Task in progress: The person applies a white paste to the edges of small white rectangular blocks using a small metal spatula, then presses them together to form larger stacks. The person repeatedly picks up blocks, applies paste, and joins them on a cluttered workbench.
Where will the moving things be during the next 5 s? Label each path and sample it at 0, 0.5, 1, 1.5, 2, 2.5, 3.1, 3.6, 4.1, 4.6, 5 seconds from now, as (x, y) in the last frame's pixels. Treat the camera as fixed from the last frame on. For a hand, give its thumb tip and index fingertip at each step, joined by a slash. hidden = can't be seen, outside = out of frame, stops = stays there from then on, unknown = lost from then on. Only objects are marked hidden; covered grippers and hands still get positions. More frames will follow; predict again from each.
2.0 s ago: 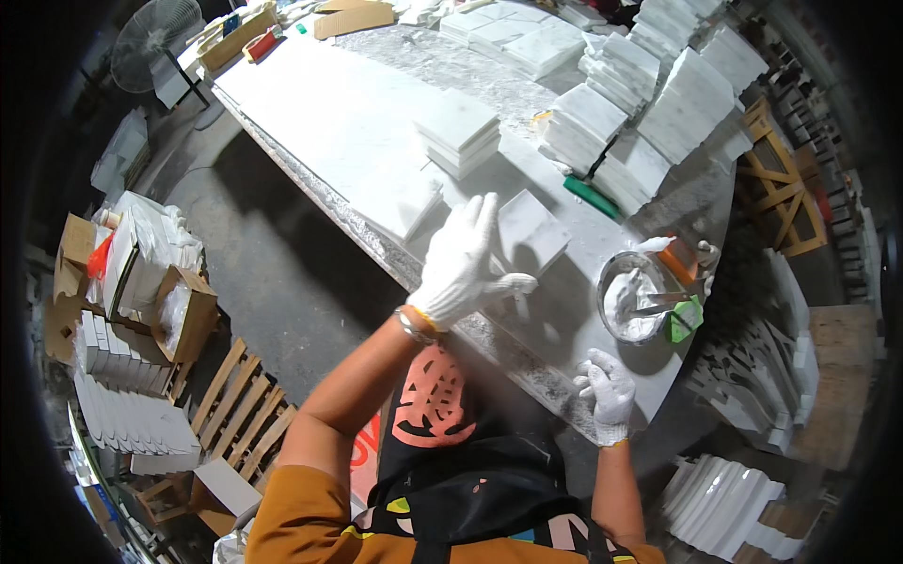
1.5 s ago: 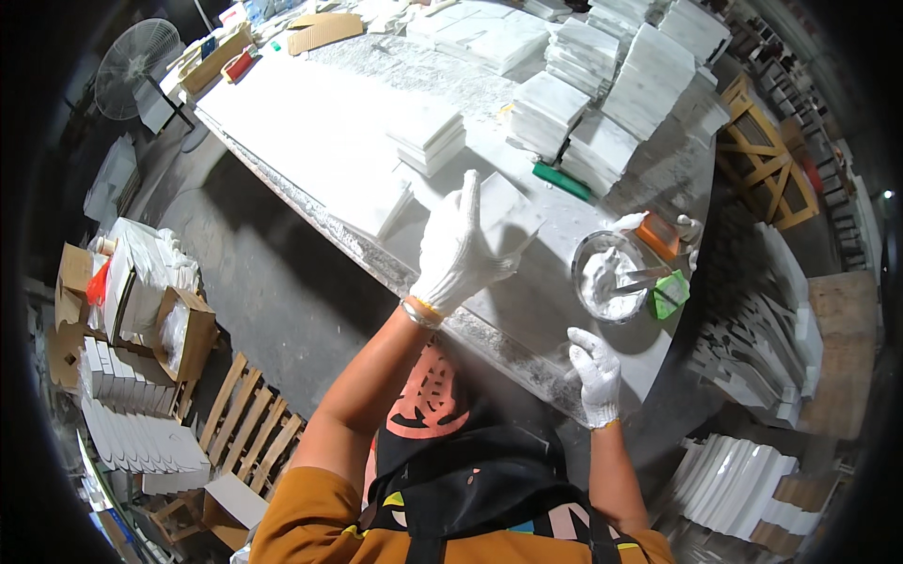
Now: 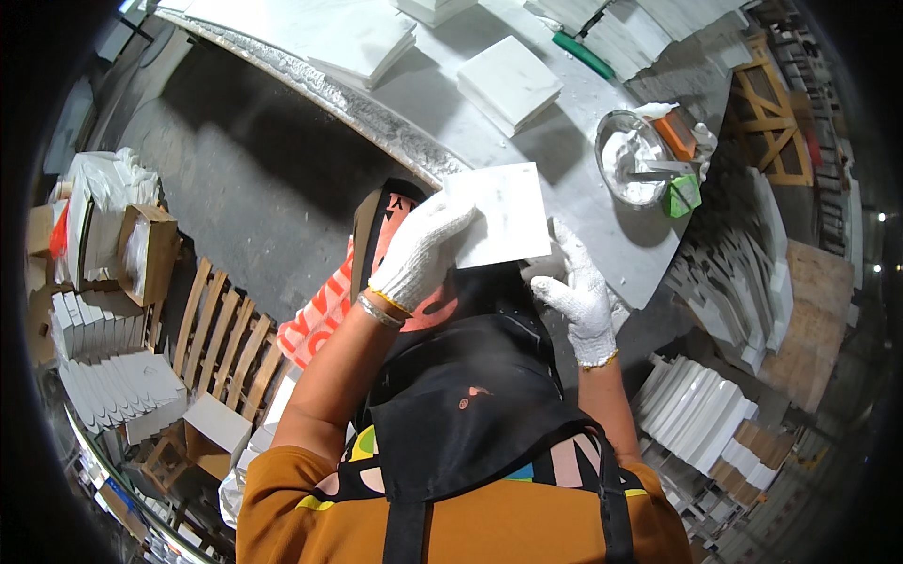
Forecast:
white square marble tile: (498, 214) (514, 223) (522, 230) (536, 247) (534, 254) (530, 256) (523, 251) (517, 251) (515, 256) (521, 249) (531, 249)
left hand: (464, 206)/(479, 190) (483, 215)/(496, 212) (492, 225)/(516, 206) (515, 243)/(534, 222) (504, 247)/(524, 231) (500, 245)/(519, 231) (491, 239)/(511, 225) (489, 234)/(510, 219) (492, 235)/(512, 222) (504, 238)/(516, 220) (517, 241)/(523, 219)
right hand: (533, 286)/(552, 227) (503, 280)/(577, 203) (612, 233)/(653, 197) (569, 206)/(600, 160) (612, 218)/(621, 192) (578, 249)/(560, 228) (568, 293)/(559, 256) (549, 301)/(558, 260) (546, 288)/(546, 263) (599, 255)/(587, 244) (661, 245)/(673, 230)

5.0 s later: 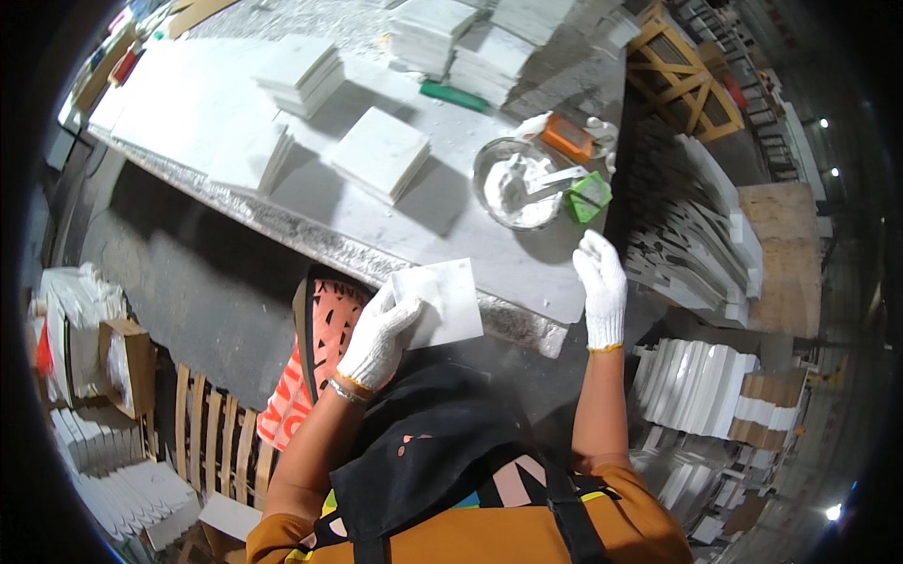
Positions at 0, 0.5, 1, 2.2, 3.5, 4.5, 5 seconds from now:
white square marble tile: (437, 303) (479, 297) (481, 305) (450, 323) (349, 260) (214, 201) (240, 151)
light green sanding block: (588, 196) (588, 197) (603, 216) (513, 294) (582, 212) stops
left hand: (420, 301)/(427, 277) (451, 288)/(453, 283) (453, 297)/(457, 282) (439, 310)/(444, 285) (287, 253)/(351, 223) (215, 185)/(232, 162) (254, 129)/(238, 109)
right hand: (578, 255)/(589, 235) (567, 215)/(587, 189) (597, 229)/(620, 204) (507, 323)/(526, 267) (537, 277)/(552, 247) (504, 271)/(509, 250) (502, 276)/(507, 256)

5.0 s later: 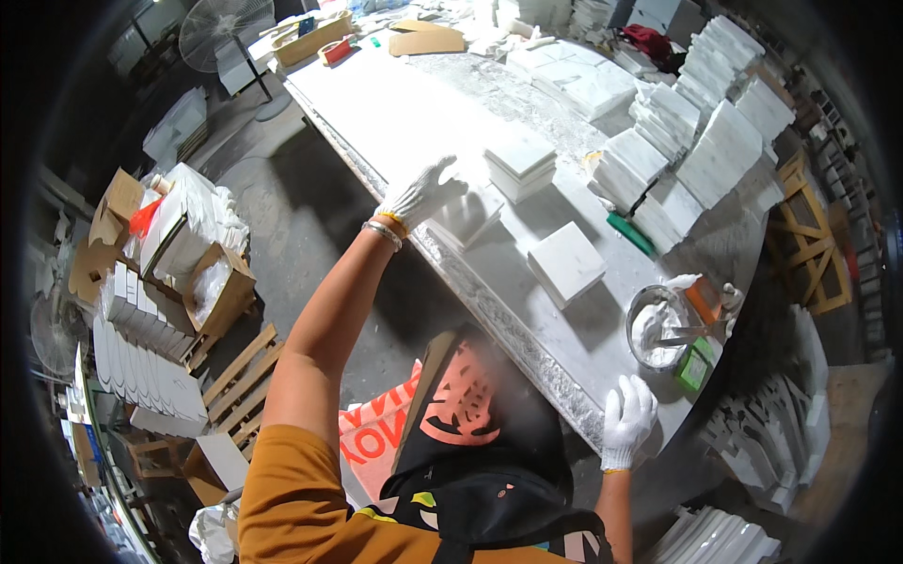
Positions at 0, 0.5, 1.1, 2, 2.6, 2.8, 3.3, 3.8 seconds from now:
white square marble tile: (567, 259) (567, 259) (575, 257) (584, 385) (558, 420) (555, 420) (552, 416) (565, 403)
left hand: (469, 190)/(455, 163) (471, 228)/(466, 171) (583, 284)/(567, 223) (570, 421)/(548, 334) (557, 421)/(563, 403) (552, 414)/(558, 399) (548, 405)/(557, 391) (559, 395)/(565, 380)
right hand: (613, 395)/(624, 381) (611, 395)/(620, 381) (610, 393)/(620, 380) (595, 397)/(594, 375) (598, 405)/(590, 396) (617, 410)/(608, 394) (617, 410)/(610, 395) (679, 389)/(682, 378)

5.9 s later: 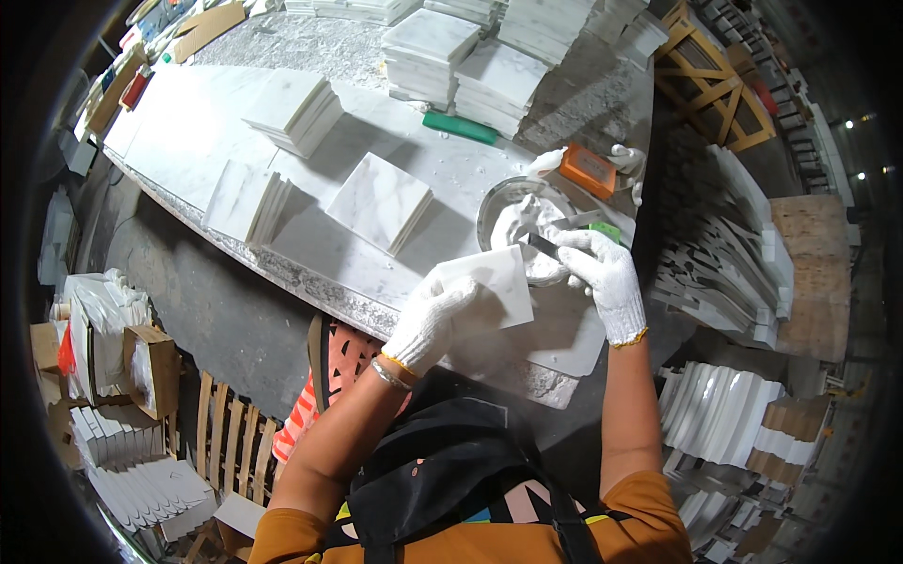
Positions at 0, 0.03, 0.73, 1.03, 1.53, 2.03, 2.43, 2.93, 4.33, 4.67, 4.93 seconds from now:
small white glue bottle: (546, 162) (546, 162) (546, 162) (546, 162) (546, 162) (546, 162) (546, 162) (596, 197) (573, 271) stops
right hand: (565, 253)/(559, 243) (566, 253)/(559, 243) (571, 256)/(570, 243) (567, 260)/(562, 247) (575, 258)/(571, 247) (626, 242)/(630, 236) (566, 176)/(567, 143) (589, 209)/(590, 185) (567, 286)/(572, 260) stops

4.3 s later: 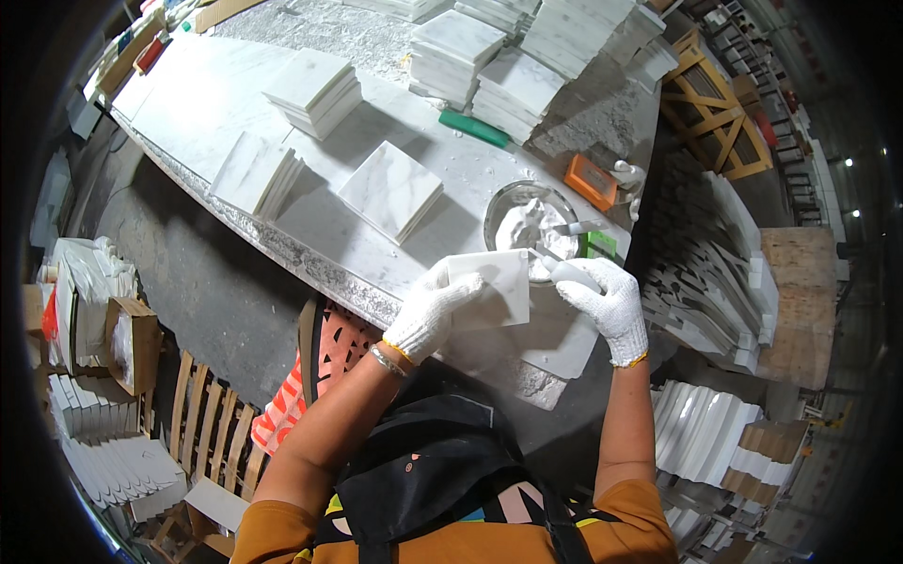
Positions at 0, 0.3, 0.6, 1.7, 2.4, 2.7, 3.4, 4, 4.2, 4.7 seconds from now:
small metal spatula: (547, 262) (547, 262) (547, 262) (547, 262) (556, 252) (555, 237) (554, 255) (553, 253) (554, 253) (555, 268)
small white glue bottle: (571, 274) (571, 273) (574, 273) (553, 170) stops
right hand: (564, 288)/(569, 265) (565, 287)/(569, 265) (568, 287)/(570, 264) (567, 178)/(564, 155) (579, 266)/(576, 253) (576, 246)/(570, 238) (580, 269)/(574, 255) (582, 272)/(577, 257) (584, 273)/(577, 257) (584, 278)/(575, 268)

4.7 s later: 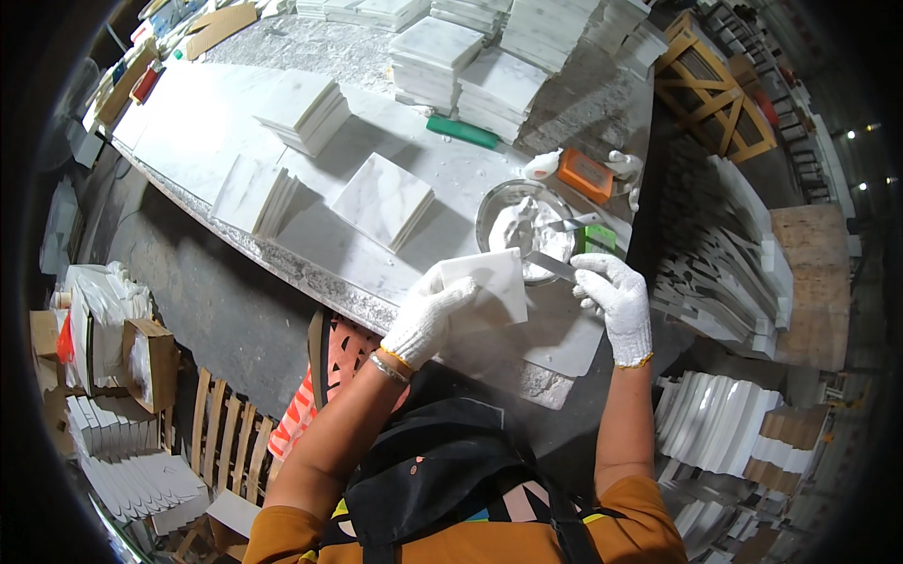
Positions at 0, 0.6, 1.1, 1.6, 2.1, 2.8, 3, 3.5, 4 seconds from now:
small white glue bottle: (542, 165) (542, 165) (543, 166) (587, 235) (573, 268) (568, 266) (568, 266) (571, 266) (605, 187)
right hand: (583, 274)/(574, 264) (586, 254)/(589, 243) (546, 174)/(551, 154) (581, 254)/(586, 229) (567, 283)/(568, 259) (565, 281)/(566, 257) (564, 281)/(566, 255) (566, 280)/(567, 257) (598, 201)/(604, 178)

